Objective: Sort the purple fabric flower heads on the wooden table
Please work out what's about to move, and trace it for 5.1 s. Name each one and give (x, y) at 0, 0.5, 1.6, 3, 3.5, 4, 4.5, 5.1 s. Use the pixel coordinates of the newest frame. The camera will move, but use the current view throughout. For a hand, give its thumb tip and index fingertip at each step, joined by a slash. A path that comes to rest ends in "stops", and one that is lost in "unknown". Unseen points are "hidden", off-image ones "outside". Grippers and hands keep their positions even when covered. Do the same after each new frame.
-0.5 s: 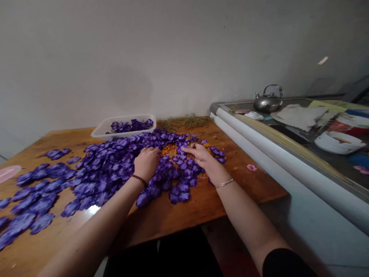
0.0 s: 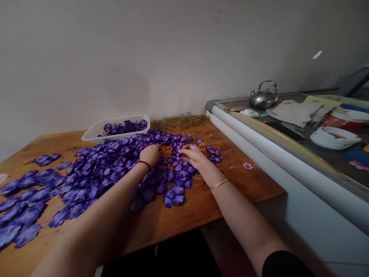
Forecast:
small green plastic sprig: (187, 147) (183, 149) (174, 155) stops
small purple fabric flower: (178, 150) (176, 155) (168, 159) (168, 158) stops
left hand: (161, 151)/(161, 153) (161, 153)/(160, 155) (168, 163)/(166, 162) (167, 159)/(165, 160) (166, 157)/(163, 158) (164, 158)/(162, 158) (166, 161)/(167, 159) (164, 161)/(165, 160)
right hand: (177, 151)/(184, 148) (174, 156)/(180, 151) (166, 159)/(175, 157) (167, 157)/(176, 155) stops

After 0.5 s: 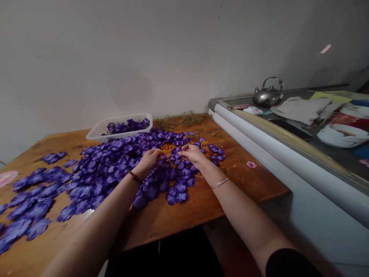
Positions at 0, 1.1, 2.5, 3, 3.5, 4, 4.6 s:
small green plastic sprig: (185, 148) (176, 153) stops
small purple fabric flower: (178, 153) (170, 158) (171, 156) stops
left hand: (163, 151)/(163, 153) (170, 161)/(168, 161) (169, 157)/(167, 158) (168, 155)/(165, 156) (166, 156)/(164, 156) (168, 159)/(169, 157) (166, 159)/(167, 159)
right hand: (176, 154)/(182, 149) (168, 158)/(177, 155) (169, 155)/(178, 154) stops

